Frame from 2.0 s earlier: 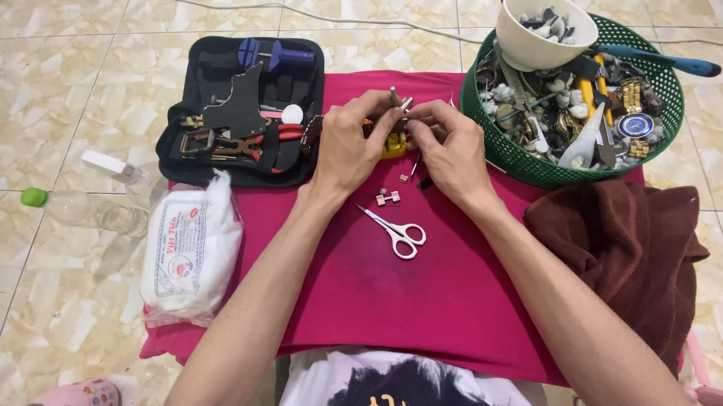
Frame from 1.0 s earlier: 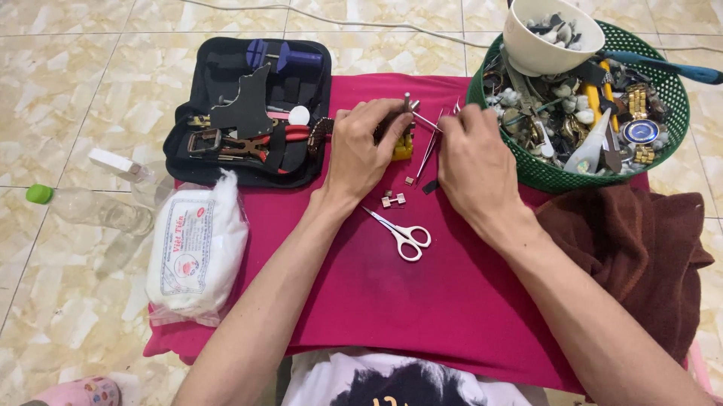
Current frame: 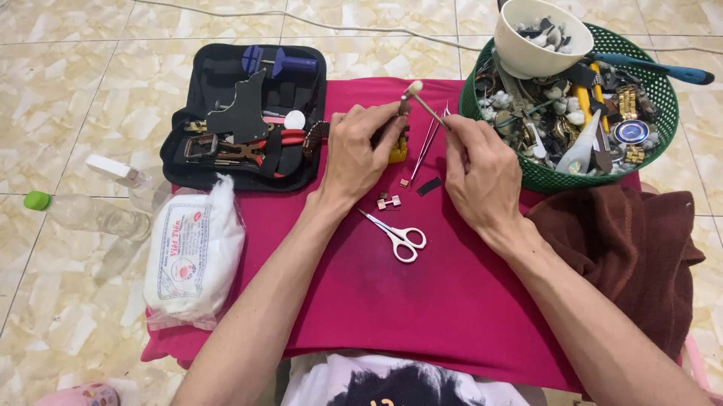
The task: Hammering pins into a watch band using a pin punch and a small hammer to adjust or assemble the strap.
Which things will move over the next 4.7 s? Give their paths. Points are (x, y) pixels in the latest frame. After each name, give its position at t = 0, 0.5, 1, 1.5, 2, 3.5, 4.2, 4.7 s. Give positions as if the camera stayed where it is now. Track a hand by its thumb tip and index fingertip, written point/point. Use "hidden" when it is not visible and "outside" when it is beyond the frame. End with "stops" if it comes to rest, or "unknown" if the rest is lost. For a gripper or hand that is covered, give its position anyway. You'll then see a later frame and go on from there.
small watchmaker's hammer: (433, 113) (444, 102) (441, 105) (431, 110) (435, 106) (421, 126) (416, 113) (416, 113)
metal pin punch: (403, 106) (400, 109) (400, 108) (401, 107) (403, 108) (395, 107) (367, 86) (355, 79)
dark metal link watch band: (319, 132) (317, 133) (321, 133) (322, 134) (323, 133) (371, 134) (381, 118) (373, 112)
yellow band holder block: (398, 151) (398, 151) (398, 151) (398, 151) (398, 151) (398, 151) (398, 151) (385, 143)
left hand: (407, 120)/(408, 110) (404, 122)/(409, 112) (405, 123)/(407, 110) (404, 122)/(409, 109) (406, 122)/(411, 108) (401, 122)/(404, 114) (380, 96)/(386, 89) (371, 95)/(372, 84)
right hand: (453, 134)/(440, 121) (463, 125)/(454, 122) (461, 125)/(453, 119) (448, 129)/(442, 125) (456, 129)/(450, 126) (446, 144)/(432, 132) (394, 134)/(394, 129) (404, 141)/(406, 140)

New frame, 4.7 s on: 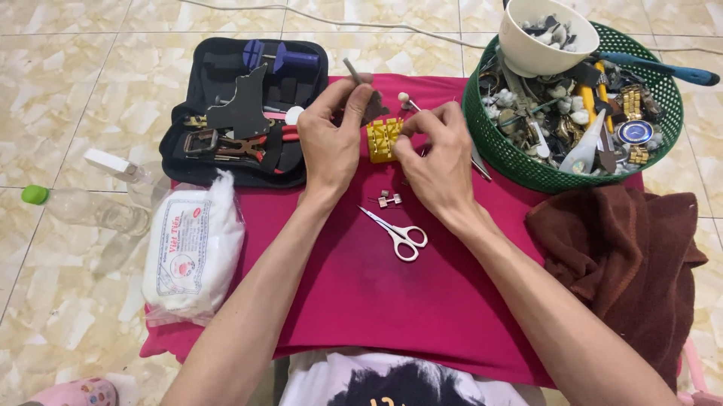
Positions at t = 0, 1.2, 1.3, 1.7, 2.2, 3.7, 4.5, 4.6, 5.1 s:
metal pin punch: (355, 74) (368, 98) (370, 98) (366, 94) (365, 95) (372, 95) (387, 91) (389, 90) (389, 97)
dark metal link watch band: (373, 108) (381, 131) (381, 131) (373, 130) (373, 131) (359, 121) (364, 118) (365, 118) (368, 124)
short watch link segment: hidden hidden (400, 132) (400, 197) stops
left hand: (370, 90)/(372, 80) (387, 108)/(386, 110) (387, 109)/(384, 111) (383, 106)/(380, 108) (382, 106)/(379, 109) (391, 105)/(379, 108) (406, 102)/(393, 101) (408, 105)/(396, 102) (402, 107)/(397, 110)
right hand: (404, 138)/(406, 137) (399, 139)/(401, 137) (402, 143)/(405, 140) (417, 153)/(410, 158) (428, 165)/(417, 170) (442, 168)/(433, 163) (407, 154)/(399, 117) (403, 143)/(398, 117) (396, 129)/(394, 119)

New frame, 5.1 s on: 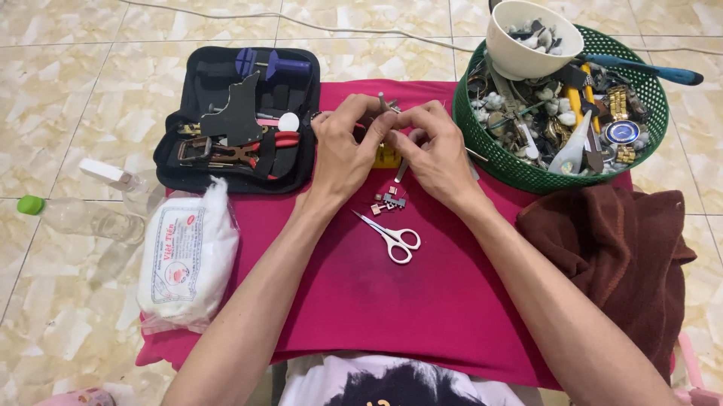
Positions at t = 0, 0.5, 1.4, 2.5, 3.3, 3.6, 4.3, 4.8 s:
dark metal link watch band: (364, 130) (383, 137) (384, 137) (382, 137) (387, 136) stops
right hand: (391, 135)/(389, 125) (400, 139)/(400, 131) (404, 138)/(399, 127) stops

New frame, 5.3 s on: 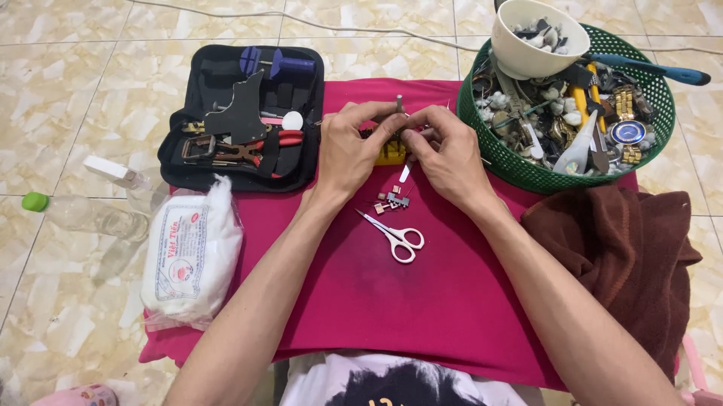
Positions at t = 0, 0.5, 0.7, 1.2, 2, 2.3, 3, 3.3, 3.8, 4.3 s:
small watchmaker's hammer: (412, 117) (418, 120) (416, 117) (420, 114) (438, 102) (428, 105) (444, 101) (432, 106) (409, 128) (401, 123)
metal pin punch: (400, 105) (401, 109) (401, 109) (401, 112) (404, 112) (403, 111) (402, 115) (400, 113) (384, 93) (371, 88)
dark metal link watch band: (390, 134) (379, 135) (374, 135) (322, 116) (323, 118) (323, 118) (324, 117) (323, 117) (387, 122) (382, 120)
left hand: (404, 118)/(402, 114) (407, 122)/(406, 115) (403, 121)/(404, 116) (403, 123)/(406, 112) (406, 125)/(408, 111) (403, 126)/(407, 112) (406, 129)/(409, 119) (402, 127)/(405, 117) (390, 108)/(393, 102) (382, 100)/(385, 96)
right hand: (412, 135)/(406, 126) (437, 117)/(431, 112) (435, 136)/(432, 126) (439, 133)/(431, 121) (464, 126)/(454, 121) (460, 124)/(453, 122) (468, 126)/(462, 121) (456, 131)/(446, 122) (423, 138)/(417, 129) (400, 131)/(401, 128)

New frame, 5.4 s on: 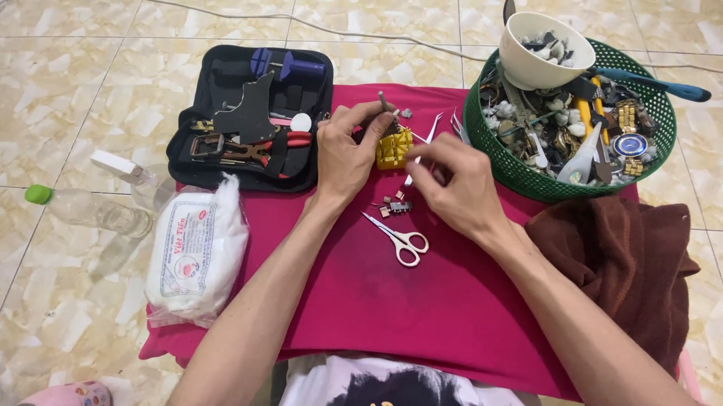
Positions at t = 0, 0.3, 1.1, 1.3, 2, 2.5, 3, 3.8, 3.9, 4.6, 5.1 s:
left hand: (389, 115)/(390, 110) (399, 119)/(400, 115) (393, 112)/(389, 112) (398, 116)/(395, 114) (402, 119)/(399, 118) (400, 115)/(394, 113) (402, 121)/(394, 118) (399, 109)/(393, 110) (402, 109)/(397, 111) (392, 102)/(388, 106) (391, 101)/(388, 101)
right hand: (412, 167)/(403, 157) (406, 138)/(409, 129) (402, 188)/(399, 180) (406, 148)/(406, 137) (404, 138)/(408, 134) (405, 137)/(411, 135) (411, 139)/(413, 133) (416, 135)/(414, 131) stops

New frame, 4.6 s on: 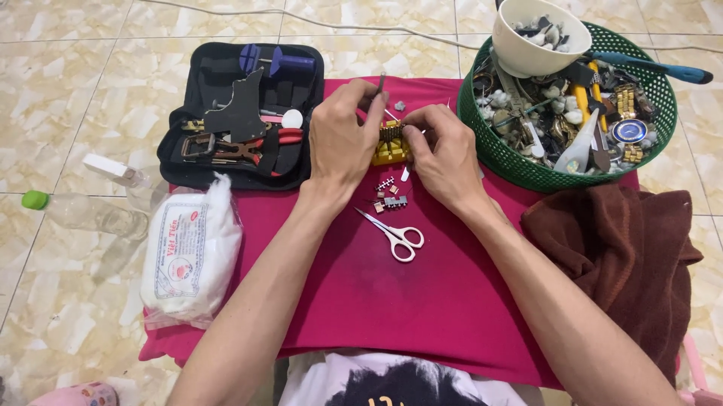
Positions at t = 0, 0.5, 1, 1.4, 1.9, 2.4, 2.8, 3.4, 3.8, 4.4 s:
small watchmaker's hammer: (392, 115) (392, 115) hidden hidden hidden hidden hidden (418, 115) (431, 107) (435, 108)
metal pin punch: (381, 86) (379, 90) (395, 96) (395, 94) (397, 95) (399, 98) (403, 104) stops
dark metal link watch band: (390, 133) (384, 132) (395, 130) (397, 130) (397, 130) (397, 132) (382, 131) (325, 125) stops
left hand: (384, 94)/(380, 98) (383, 93)/(380, 93) (402, 104)/(402, 100) (397, 105)/(400, 101) (398, 107)/(399, 105) (404, 108)/(403, 105) (407, 115)/(406, 109) (410, 115)/(408, 105) (408, 117)/(409, 107) (406, 120)/(408, 109)
right hand: (412, 127)/(404, 124) (414, 128)/(408, 126) (413, 127)/(405, 123) (414, 124)/(408, 121) (414, 124)/(408, 122) (414, 127)/(408, 124) (415, 129)/(409, 124) (439, 134)/(438, 126) (451, 132)/(444, 126) (466, 131)/(454, 121)

